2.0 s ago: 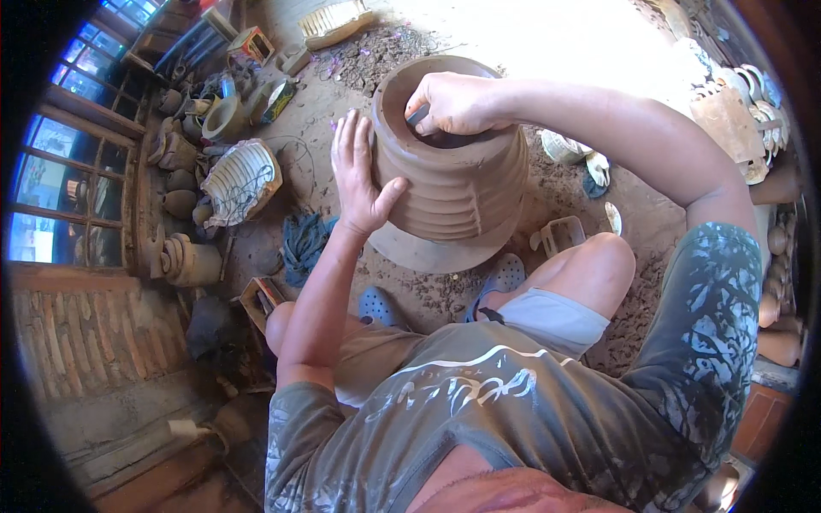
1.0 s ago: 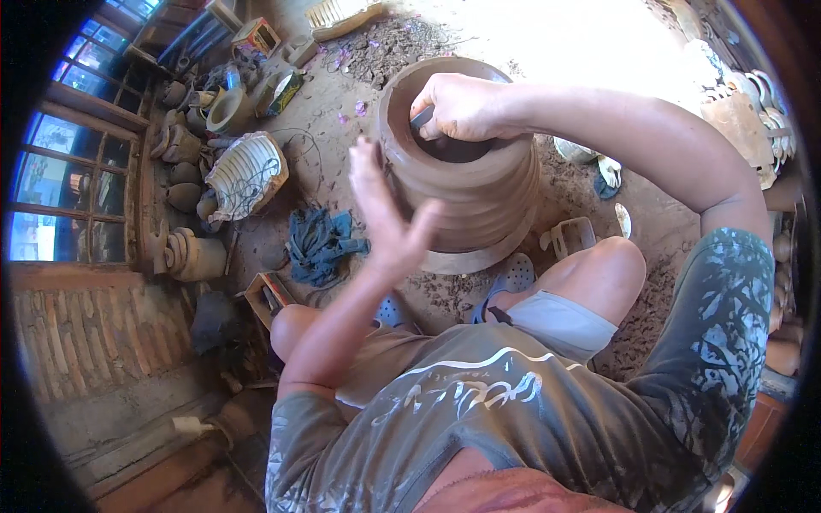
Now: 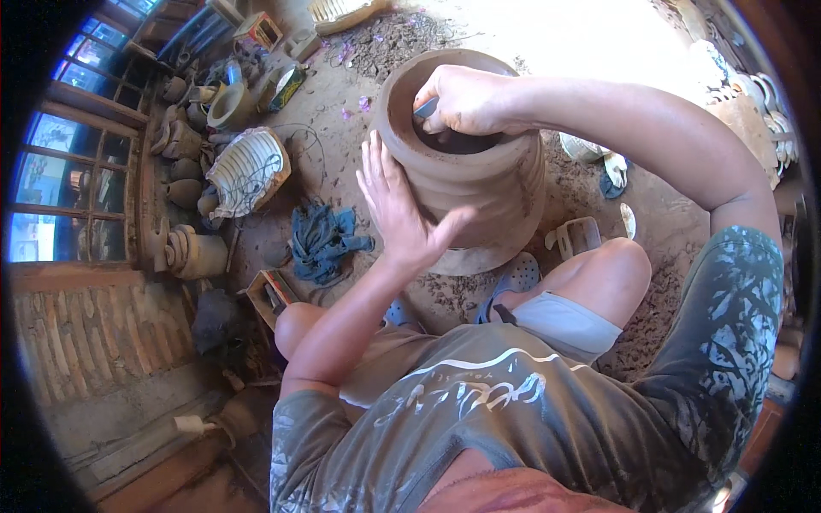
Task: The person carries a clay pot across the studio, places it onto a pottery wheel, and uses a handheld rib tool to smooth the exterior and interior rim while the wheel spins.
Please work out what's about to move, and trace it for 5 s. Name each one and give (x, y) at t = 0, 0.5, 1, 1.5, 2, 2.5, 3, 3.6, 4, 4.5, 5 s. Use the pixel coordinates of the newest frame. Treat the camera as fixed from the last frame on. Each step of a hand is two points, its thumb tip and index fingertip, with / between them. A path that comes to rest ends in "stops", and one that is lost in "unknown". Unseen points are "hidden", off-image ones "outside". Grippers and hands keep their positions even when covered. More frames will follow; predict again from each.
ribbed clay pot: (462, 156) (462, 149) (469, 146) (472, 145) (475, 154) (492, 157) (492, 159) (440, 157) (465, 151) (471, 147) (547, 118)
round pottery wheel: (459, 233) (455, 230) (459, 229) (467, 226) (485, 229) (495, 233) (552, 222) (474, 234) (445, 228) stops
flat rib tool: (426, 110) (430, 112) (441, 107) (445, 119) (503, 75) hidden hidden hidden hidden hidden hidden
left hand: (473, 207)/(384, 141) (415, 172)/(384, 86) (479, 195)/(394, 130) (409, 152)/(373, 79) (407, 119)/(395, 89) (434, 132)/(436, 109) (452, 144)/(426, 158) (330, 97)/(347, 99) (373, 121)/(398, 123) (377, 124)/(414, 126) (249, 33)/outside
right hand: (432, 130)/(418, 124) (437, 138)/(420, 129) (446, 131)/(432, 120) (461, 140)/(437, 128) (508, 58)/(483, 50) (620, 240)/(620, 234) (571, 304)/(573, 304) (662, 216)/(661, 208) (554, 124)/(524, 129) (539, 116)/(513, 120) (603, 74)/(583, 48)

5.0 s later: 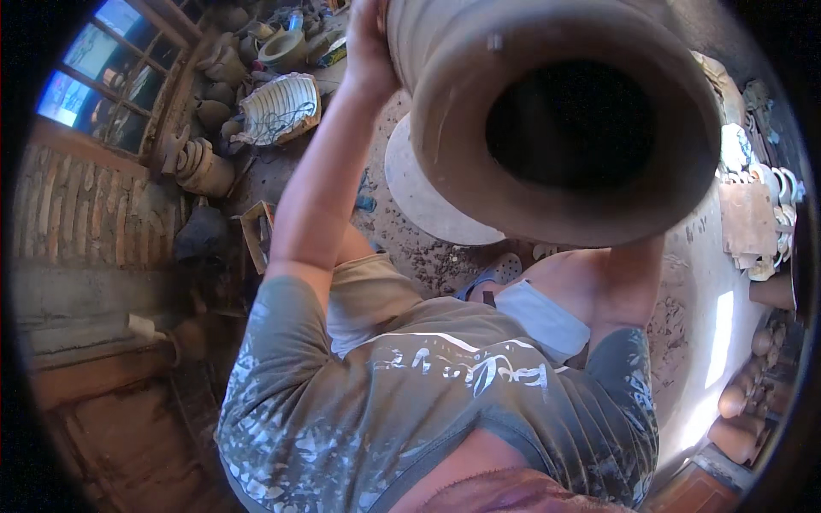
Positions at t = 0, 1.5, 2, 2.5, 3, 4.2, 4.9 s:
ribbed clay pot: (552, 103) (615, 71) (536, 102) (519, 117) (510, 114) (478, 124) (492, 124)
thin blue string: hidden (441, 166) (441, 166) (441, 166) (441, 166) (441, 166) (492, 247)
left hand: outside outside (404, 66)/(444, 63) (411, 90)/(438, 86) (396, 91)/(431, 90) (410, 107)/(401, 76) (484, 235)/(473, 165)
right hand: (607, 85)/(597, 66) (625, 98)/(625, 87) (576, 125)/(579, 115) (561, 136)/(566, 126) (552, 145)/(557, 134) (531, 174)/(551, 155) (503, 259)/(510, 258)

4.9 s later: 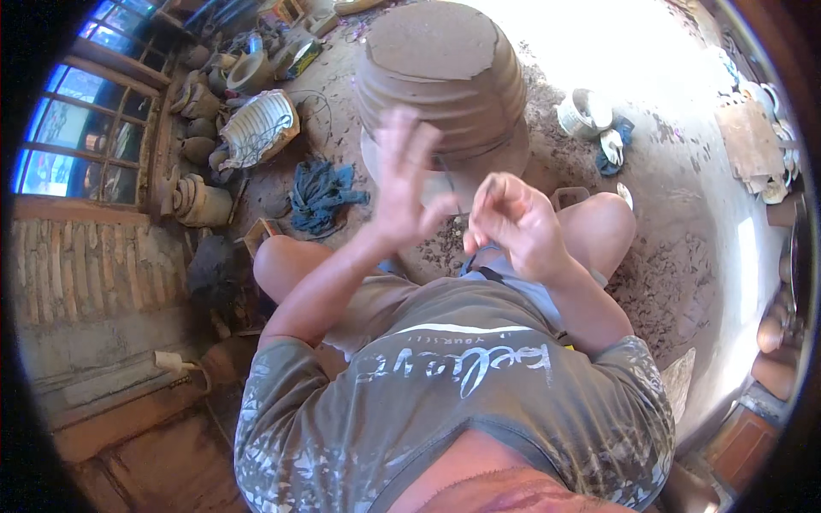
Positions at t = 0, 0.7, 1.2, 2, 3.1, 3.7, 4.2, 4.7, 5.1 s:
thin blue string: (472, 205) (375, 212) (349, 159) (309, 190) (265, 125) (287, 106) (284, 171) hidden hidden
left hand: (462, 195)/(433, 127) (336, 233)/(357, 253) (319, 190)/(332, 189) (168, 178)/(180, 153) (132, 191)/(150, 160) (140, 193)/(159, 181) (252, 188)/(285, 176) (223, 115)/(210, 106) (208, 59)/(171, 74)
right hand: (479, 213)/(487, 210) (373, 193)/(353, 173) (304, 111)/(302, 110) (310, 215)/(317, 218) (271, 118)/(283, 125) (304, 101)/(291, 113) (272, 181)/(282, 174) (442, 216)/(435, 196) (527, 252)/(527, 223)

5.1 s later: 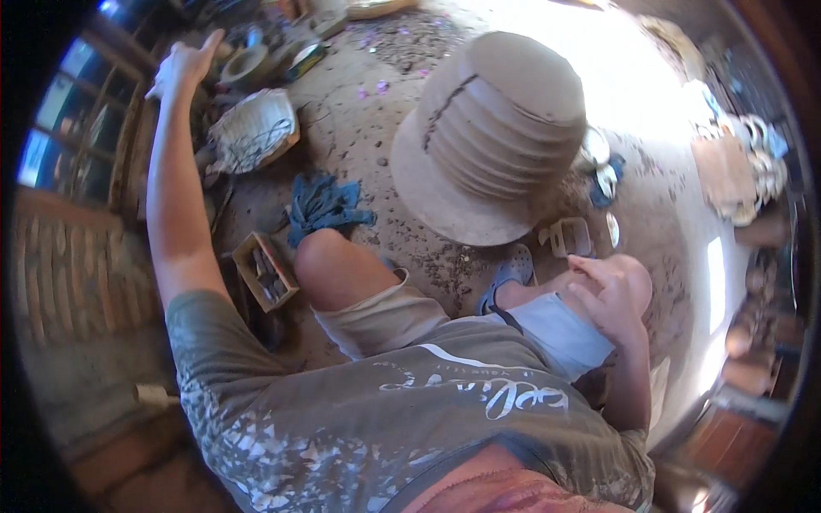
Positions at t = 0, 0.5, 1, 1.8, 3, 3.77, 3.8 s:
ribbed clay pot: (503, 118) (515, 133) (517, 136) (511, 124) (507, 121) (516, 117) (515, 116)
flat rib tool: hidden hidden (558, 314) (558, 314) hidden (582, 63) (562, 58)
left hand: (226, 36)/(175, 48) (519, 118)/(543, 84) (520, 112)/(537, 73) (521, 117)/(516, 72) (526, 131)/(505, 81) (534, 142)/(452, 66) (535, 141)/(450, 68)
right hand: (576, 287)/(574, 261) (640, 280)/(638, 273) (545, 347)/(547, 349) (573, 291)/(570, 297) (560, 236)/(560, 237) (590, 82)/(578, 66) (573, 69)/(556, 53)

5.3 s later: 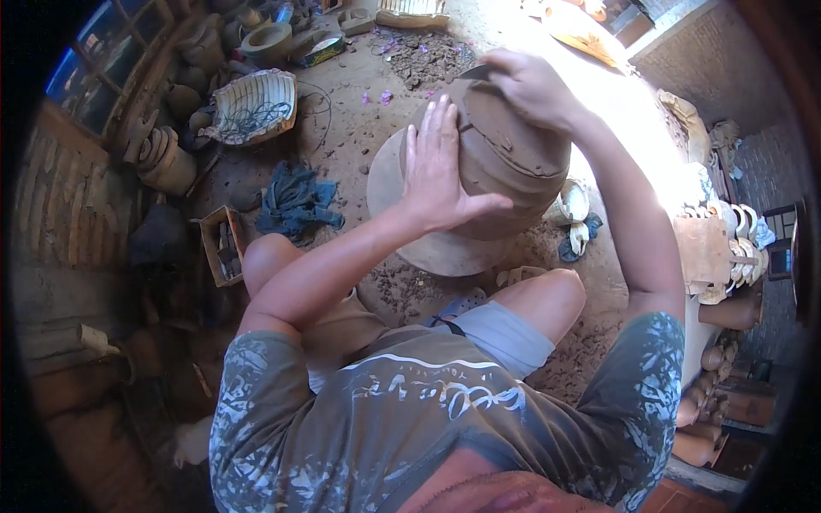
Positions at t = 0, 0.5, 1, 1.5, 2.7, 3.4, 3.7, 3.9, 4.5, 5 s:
flat rib tool: (478, 73) (514, 110) (503, 168) (498, 114) (501, 216) (552, 114) (554, 120) (515, 141) (541, 129) (496, 79)
left hand: (506, 201)/(451, 105) (484, 180)/(441, 84) (481, 180)/(450, 85) (495, 193)/(454, 94) (498, 219)/(504, 187) (504, 201)/(455, 106) (501, 200)/(451, 106) (498, 197)/(448, 104) (493, 196)/(449, 99) (497, 193)/(448, 96)
right hand: (492, 74)/(481, 63) (522, 118)/(508, 112) (521, 159)/(511, 153) (507, 114)/(495, 101) (523, 218)/(507, 207) (559, 116)/(556, 109) (568, 123)/(563, 112) (538, 153)/(531, 135) (556, 138)/(550, 127) (516, 82)/(513, 65)

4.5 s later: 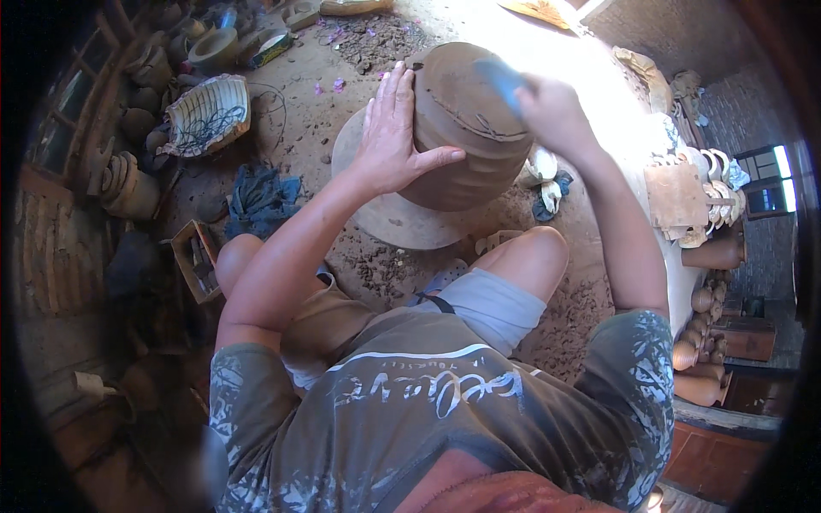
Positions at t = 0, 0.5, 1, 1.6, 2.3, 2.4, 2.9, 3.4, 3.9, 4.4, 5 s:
round pottery wheel: (408, 187) (413, 185) (409, 187) (410, 188) (417, 184) (419, 184) (429, 189) (424, 191) stops
flat rib tool: (503, 85) (452, 42) (468, 119) (467, 134) (494, 64) (476, 36) (497, 55) (501, 64) (441, 38) (450, 111) (419, 61)
left hand: (462, 158)/(406, 69) (466, 154)/(404, 66) (450, 160)/(401, 68) (445, 154)/(391, 62) (460, 162)/(406, 61) (470, 162)/(406, 65) (454, 150)/(405, 54) (448, 141)/(391, 54) (457, 156)/(389, 66) (434, 143)/(392, 50) (462, 163)/(406, 70)
right hand: (518, 93)/(512, 85) (472, 44)/(466, 29) (489, 107)/(472, 103) (487, 111)/(466, 106) (501, 71)/(488, 58) (493, 45)/(488, 31) (516, 62)/(511, 50) (519, 75)/(513, 58) (459, 43)/(446, 30) (470, 103)/(459, 98) (437, 62)/(425, 56)

